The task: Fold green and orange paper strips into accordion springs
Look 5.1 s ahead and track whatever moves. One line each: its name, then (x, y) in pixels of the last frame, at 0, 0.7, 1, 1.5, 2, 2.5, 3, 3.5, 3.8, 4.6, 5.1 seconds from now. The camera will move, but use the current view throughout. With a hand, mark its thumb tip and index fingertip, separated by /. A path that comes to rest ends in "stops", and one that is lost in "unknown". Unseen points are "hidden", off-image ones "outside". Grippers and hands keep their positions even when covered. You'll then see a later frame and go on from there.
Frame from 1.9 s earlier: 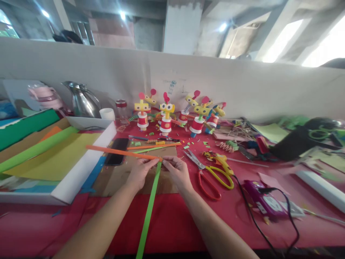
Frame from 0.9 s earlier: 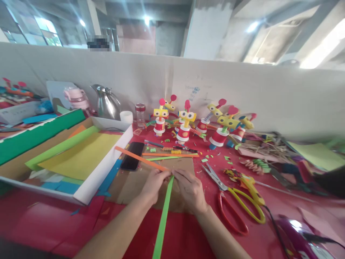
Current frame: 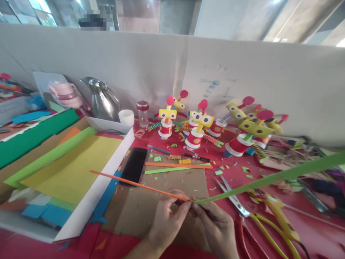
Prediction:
green paper strip: (264, 182) (203, 170) (218, 158) (261, 171) (223, 148) (207, 166) (185, 192) (178, 193) (175, 191) (165, 185) (154, 170)
orange paper strip: (140, 186) (141, 175) (136, 180) (141, 185) (134, 185) (129, 201) (115, 215) (114, 222) outside (237, 221) (233, 187)
left hand: (190, 200)/(193, 204) (189, 200)/(190, 200) (191, 205)/(191, 201) (195, 209)/(195, 207) (188, 208)/(185, 202) (187, 223)/(182, 208) (174, 229)/(169, 218) (177, 232)/(172, 220) (180, 230)/(171, 218) (185, 218)/(179, 212) (194, 220)/(187, 204)
right hand: (194, 207)/(191, 207) (196, 205)/(191, 200) (196, 210)/(191, 207) (196, 213)/(192, 212) (191, 212)/(187, 210) (187, 221)/(185, 218) (176, 237)/(175, 230) (179, 234)/(179, 225) (180, 233)/(176, 225) (181, 220)/(179, 217) (186, 206)/(184, 207)

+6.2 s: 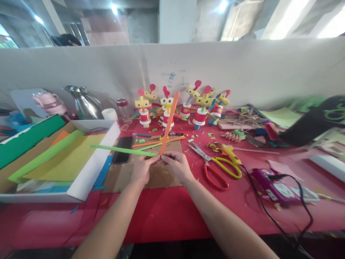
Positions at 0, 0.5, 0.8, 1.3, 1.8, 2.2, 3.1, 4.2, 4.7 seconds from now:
green paper strip: (124, 150) (125, 150) (120, 154) (122, 149) (124, 151) (129, 152) (129, 151) (212, 163) (200, 148)
orange paper strip: (169, 124) (171, 122) (171, 122) (175, 122) (175, 122) (168, 121) (174, 115) (157, 118) (146, 127)

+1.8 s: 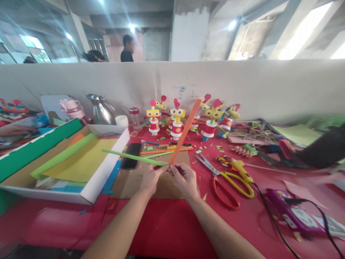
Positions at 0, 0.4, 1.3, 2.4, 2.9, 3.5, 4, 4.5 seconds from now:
green paper strip: (135, 158) (139, 158) (140, 158) (223, 177) (211, 161) (199, 147) (194, 139) (176, 138)
orange paper strip: (185, 132) (179, 131) (185, 126) (169, 128) (157, 135) (149, 142) (142, 155) (137, 158)

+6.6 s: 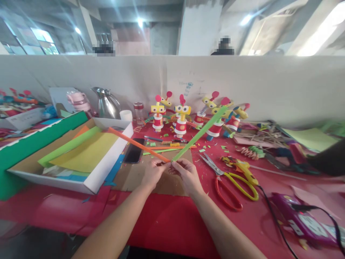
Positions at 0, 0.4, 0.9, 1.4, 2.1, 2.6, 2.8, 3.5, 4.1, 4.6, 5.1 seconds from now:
green paper strip: (199, 135) (201, 145) (192, 131) (191, 130) (172, 128) (176, 130) (176, 128) (183, 124) (185, 125) (182, 127) (177, 127)
orange paper strip: (139, 145) (141, 149) (141, 152) (143, 152) (146, 154) (143, 154) (142, 154) (141, 152) (137, 152) (134, 155) (199, 203)
left hand: (172, 162)/(172, 165) (172, 161)/(171, 162) (172, 163)/(170, 162) (174, 164)/(172, 164) (168, 161)/(166, 159) (173, 162)/(171, 162) (173, 161)/(172, 163) (173, 162)/(173, 161) (171, 161)/(171, 159) (172, 163)/(171, 161) (172, 163)/(171, 163)

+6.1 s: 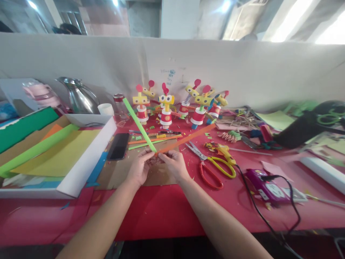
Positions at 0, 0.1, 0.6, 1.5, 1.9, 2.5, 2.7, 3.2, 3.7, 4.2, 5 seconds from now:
green paper strip: (140, 125) (134, 126) (134, 139) (122, 147) (120, 155) (118, 154) (119, 149) (120, 140) (128, 139) (115, 146) (122, 151)
orange paper strip: (187, 139) (184, 137) (177, 130) (161, 122) (153, 119) (162, 123) (163, 121) (173, 130) (171, 149) (153, 121) (162, 122)
left hand: (156, 153)/(155, 152) (157, 152)/(156, 153) (158, 155)/(157, 154) (155, 154)/(153, 154) (157, 156)/(152, 153) (158, 155)/(157, 155) (157, 155)/(157, 157) (157, 158)/(157, 157) (151, 166)/(150, 167) (149, 150)/(147, 151) (158, 154)/(157, 154)
right hand: (159, 154)/(157, 156) (159, 155)/(157, 157) (160, 155)/(160, 158) (158, 154)/(158, 154) (156, 156)/(156, 154) (159, 154)/(158, 157) (158, 153)/(157, 156) (158, 154)/(158, 158) (182, 139)/(182, 142) (166, 146)/(165, 144) (159, 152)/(157, 152)

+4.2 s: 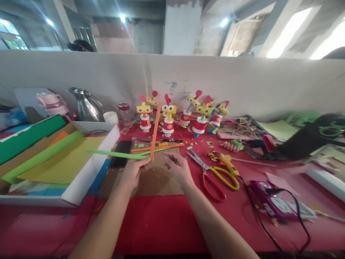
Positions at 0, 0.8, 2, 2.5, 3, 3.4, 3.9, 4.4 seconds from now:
green paper strip: (119, 155) (126, 160) (124, 159) (175, 205) (201, 175) (197, 156) (188, 143) (176, 135)
orange paper strip: (156, 131) (164, 132) (165, 133) (161, 132) (155, 131) (144, 134) (141, 143) (145, 148)
left hand: (151, 160)/(149, 160) (160, 164)/(160, 163) (158, 166)/(158, 163) (159, 166)/(157, 167) (159, 163)/(158, 165) (159, 162)/(157, 162) (161, 164)/(159, 164) (158, 163)/(155, 163)
right hand: (169, 156)/(167, 153) (162, 162)/(159, 162) (160, 163)/(159, 163) (160, 164)/(158, 165) (159, 166)/(157, 163) (161, 164)/(159, 164) (162, 164)/(161, 168) (158, 166)/(158, 162)

